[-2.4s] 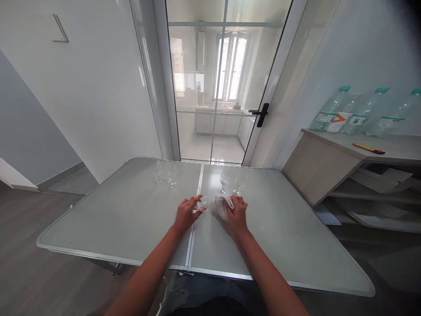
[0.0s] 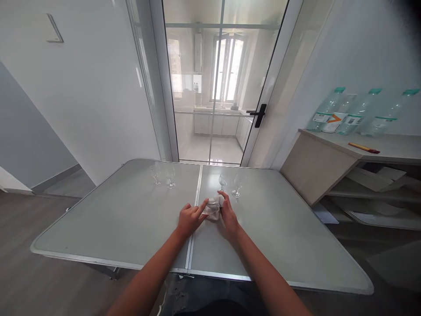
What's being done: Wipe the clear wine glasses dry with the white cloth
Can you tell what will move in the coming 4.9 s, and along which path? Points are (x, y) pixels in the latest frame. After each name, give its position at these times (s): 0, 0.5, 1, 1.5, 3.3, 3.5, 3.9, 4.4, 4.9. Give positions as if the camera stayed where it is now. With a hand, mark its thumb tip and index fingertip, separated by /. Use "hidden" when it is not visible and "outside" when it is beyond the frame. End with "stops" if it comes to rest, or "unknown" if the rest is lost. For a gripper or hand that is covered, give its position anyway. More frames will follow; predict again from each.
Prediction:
white cloth: (214, 208) (214, 209) (215, 209) (220, 204) (210, 209) (210, 209) (211, 217) (208, 209) (209, 212)
clear wine glass: (210, 209) (210, 210) (211, 208) (212, 208) (207, 208) (206, 207) (205, 206) (198, 201) (197, 201)
left hand: (207, 213)/(207, 201) (210, 215)/(207, 200) (211, 216)/(207, 201) (207, 214)/(208, 206) (202, 208)/(203, 213) (203, 209)/(202, 211) (205, 209)/(203, 207) (199, 206)/(197, 193) (198, 206)/(196, 193)
right hand: (225, 201)/(217, 194) (225, 199)/(217, 195) (223, 199)/(221, 192) (219, 208)/(215, 203) (219, 205)/(209, 212) (210, 209)/(208, 208) (207, 210)/(208, 209) (205, 216)/(206, 214) (208, 215)/(207, 214)

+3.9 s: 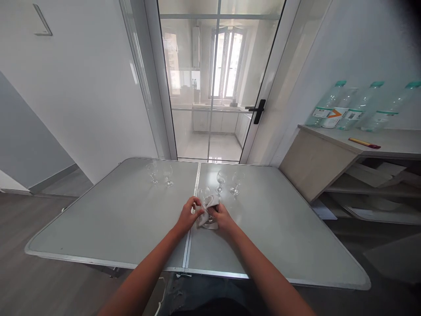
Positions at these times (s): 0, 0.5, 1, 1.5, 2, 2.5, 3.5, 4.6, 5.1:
white cloth: (209, 215) (206, 207) (207, 210) (208, 218) (213, 208) (210, 208) (213, 210) (222, 223) (232, 220)
clear wine glass: (203, 204) (196, 199) (195, 199) (195, 201) (194, 200) (191, 197) (199, 208) (195, 204) (199, 205)
left hand: (203, 207)/(201, 205) (196, 204)/(194, 191) (195, 205)/(194, 191) (196, 207)/(195, 192) (197, 207)/(193, 192) (195, 206)/(187, 192) (205, 220)/(198, 204) (202, 207)/(194, 192) (203, 212)/(197, 193)
right hand: (205, 208)/(206, 207) (203, 214)/(204, 212) (206, 213)/(205, 212) (207, 214)/(204, 214) (213, 204)/(212, 204) (220, 196)/(214, 200) (212, 206)/(212, 203) (219, 210)/(215, 219) (206, 212)/(207, 216)

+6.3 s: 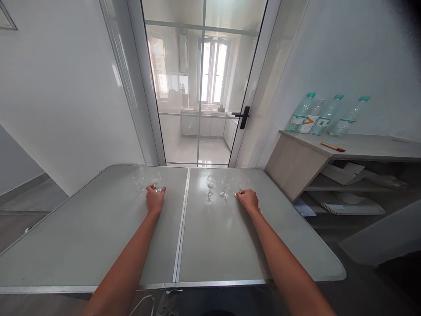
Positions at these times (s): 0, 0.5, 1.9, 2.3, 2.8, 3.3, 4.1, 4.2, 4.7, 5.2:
white cloth: (242, 202) (251, 204) (206, 216) (206, 216) (206, 216) (205, 220) (206, 217) (207, 217) (209, 214) (205, 207)
clear wine glass: (155, 182) (157, 184) (205, 219) (204, 220) (205, 220) (204, 224) (205, 221) (204, 222) (207, 229) (196, 208)
left hand: (164, 188)/(155, 186) (162, 190)/(162, 189) (192, 221)/(198, 214) (193, 222)/(196, 216) (194, 223)/(196, 219) (195, 225)/(198, 219) (196, 223)/(198, 216) (196, 222)/(198, 217) (196, 228)/(197, 223) (188, 213)/(190, 209)
right hand: (238, 194)/(239, 194) (249, 202)/(251, 203) (207, 217)/(204, 199) (214, 213)/(207, 204) (215, 207)/(208, 204) (211, 208)/(207, 210) (210, 211)/(207, 212) (210, 213)/(207, 211) (217, 206)/(209, 210) (203, 215)/(201, 202)

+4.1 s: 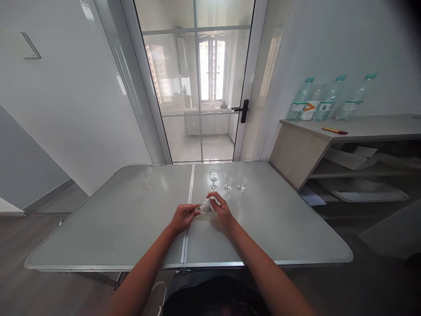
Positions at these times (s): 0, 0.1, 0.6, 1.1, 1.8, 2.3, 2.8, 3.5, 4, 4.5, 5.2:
white cloth: (207, 205) (208, 206) (210, 203) (206, 197) (207, 204) (199, 208) (204, 206) (201, 211) (205, 205) (208, 208) (217, 201)
clear wine glass: (204, 207) (204, 208) (206, 213) (196, 197) (201, 207) (193, 197) (196, 195) (193, 199) (189, 195) (192, 201) (191, 196)
left hand: (199, 212)/(201, 207) (199, 211)/(201, 208) (199, 217)/(201, 213) (192, 204)/(194, 201) (197, 211)/(198, 207) (195, 205)/(197, 211) (200, 194)/(204, 192) (195, 203)/(199, 194) (196, 202)/(192, 189) (205, 211)/(201, 195) (199, 200)/(194, 188)
right hand: (210, 200)/(208, 201) (210, 201)/(208, 200) (216, 195)/(210, 199) (204, 205)/(202, 193) (209, 199)/(203, 198) (198, 209)/(197, 197) (205, 203)/(203, 202) (200, 212)/(198, 209) (211, 195)/(207, 198) (205, 203)/(208, 202) (213, 198)/(213, 202)

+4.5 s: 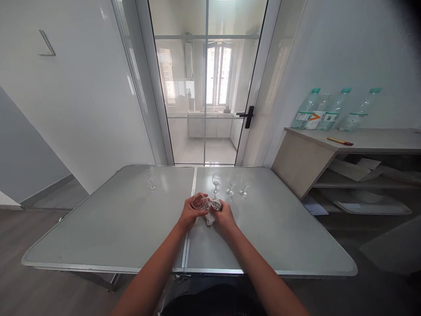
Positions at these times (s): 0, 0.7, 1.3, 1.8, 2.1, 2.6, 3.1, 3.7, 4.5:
white cloth: (212, 212) (221, 205) (220, 217) (226, 214) (227, 213) (230, 220) (230, 203) (214, 218) (214, 208)
clear wine glass: (199, 203) (197, 198) (219, 198) (226, 193) stops
clear wine glass: (151, 179) (151, 179) (151, 179) (151, 179) (151, 179) (151, 175) (205, 206) (208, 215) (208, 210)
left hand: (209, 214)/(206, 197) (204, 202)/(198, 190) (211, 208)/(207, 191) (154, 186)/(137, 185) (163, 187)/(145, 183) (158, 178)/(154, 177) (206, 214)/(204, 203) (207, 218)/(209, 208) (205, 214)/(209, 205)
right hand: (209, 206)/(212, 205) (217, 201)/(217, 206) (220, 207)/(217, 209) (225, 203)/(225, 206) (224, 203)/(226, 201) (232, 212)/(232, 216) (237, 210)/(236, 207) (219, 225)/(218, 200) (214, 210)/(219, 193)

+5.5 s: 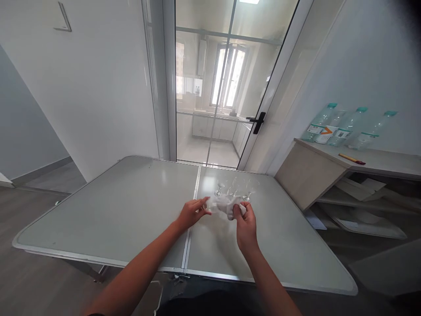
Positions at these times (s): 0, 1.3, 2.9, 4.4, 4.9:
white cloth: (227, 206) (213, 198) (203, 228) (217, 213) (215, 217)
clear wine glass: (214, 205) (201, 201) (200, 201) (205, 209) (202, 206)
left hand: (210, 211)/(210, 198) (210, 212)/(209, 218) (196, 201)/(205, 196) (206, 224)/(207, 203) (205, 218)/(205, 199)
right hand: (234, 204)/(236, 206) (211, 193)/(212, 192) (205, 212)/(203, 214) (214, 209)/(216, 206) (215, 209)/(219, 207)

